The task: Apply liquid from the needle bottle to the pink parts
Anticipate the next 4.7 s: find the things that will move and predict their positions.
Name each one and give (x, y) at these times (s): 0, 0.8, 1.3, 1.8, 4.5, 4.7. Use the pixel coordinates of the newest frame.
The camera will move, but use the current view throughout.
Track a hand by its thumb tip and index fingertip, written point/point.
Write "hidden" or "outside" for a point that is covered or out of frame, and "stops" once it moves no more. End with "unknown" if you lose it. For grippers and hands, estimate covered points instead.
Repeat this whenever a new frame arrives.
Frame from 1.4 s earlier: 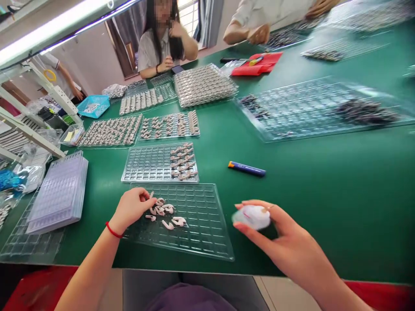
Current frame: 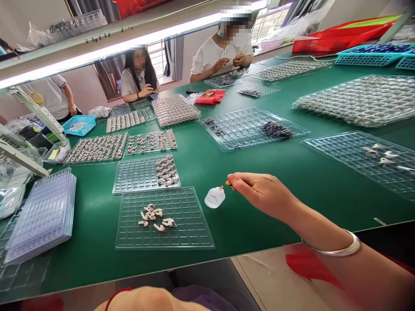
blue pen-shaped tool with orange tip: (237, 184) (237, 185) (244, 192) (249, 198) stops
small pink plastic part: hidden hidden (176, 256) (170, 258) (173, 276) (179, 291)
right hand: (228, 177)/(231, 192) (227, 177)/(227, 191) (227, 183)/(228, 186) (216, 215)/(225, 191) unknown

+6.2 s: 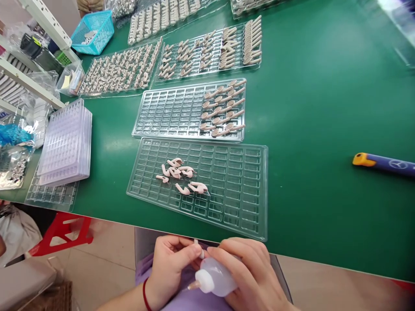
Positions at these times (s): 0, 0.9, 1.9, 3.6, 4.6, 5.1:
translucent needle bottle: (217, 277) (277, 248) hidden hidden hidden hidden
small pink plastic part: (198, 248) (195, 222) (200, 78) (210, 87) stops
small pink plastic part: (165, 170) (165, 170) (165, 170) (188, 230) stops
left hand: (204, 247)/(203, 256) (188, 221)/(198, 217) (191, 85)/(200, 84) (182, 235)/(189, 231) stops
right hand: (222, 257)/(209, 254) (261, 239)/(254, 223) unknown

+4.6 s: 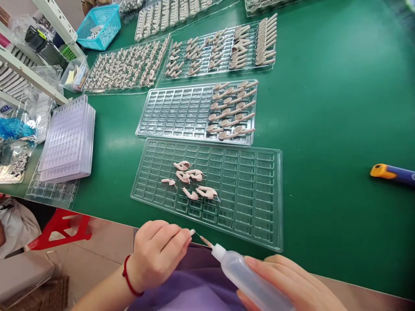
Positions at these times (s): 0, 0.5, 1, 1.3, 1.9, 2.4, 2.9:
translucent needle bottle: hidden hidden (235, 295) (221, 287) (220, 286) (233, 302) (248, 302)
small pink plastic part: (191, 232) (191, 232) (200, 257) (201, 255) (201, 254) (199, 256) (194, 248)
left hand: (185, 237)/(190, 234) (184, 236)/(190, 232) (205, 262)/(204, 262) (204, 253)/(204, 262) (204, 252)/(206, 262) (206, 263)/(202, 262) (192, 255)/(197, 247)

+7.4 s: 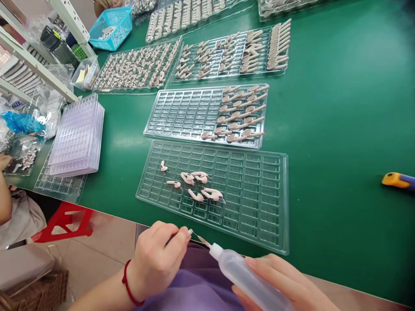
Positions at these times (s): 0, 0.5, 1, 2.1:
translucent needle bottle: hidden hidden (235, 293) (222, 282)
small pink plastic part: (190, 232) (190, 232) (198, 253) (201, 250)
left hand: (182, 234)/(190, 232) (182, 234)/(189, 231) (204, 259)/(203, 263) (206, 247)/(207, 258)

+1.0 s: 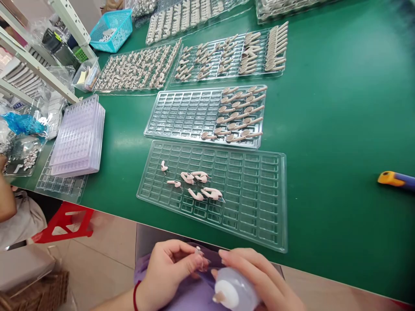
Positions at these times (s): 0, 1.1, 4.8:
translucent needle bottle: (235, 290) (222, 280) hidden
small pink plastic part: (198, 251) (202, 249) (210, 125)
small pink plastic part: (163, 166) (163, 166) (189, 230)
left hand: (204, 258)/(204, 261) (206, 246)/(208, 256) (183, 233)/(190, 229)
right hand: (232, 274)/(221, 256) (227, 262)/(212, 255) unknown

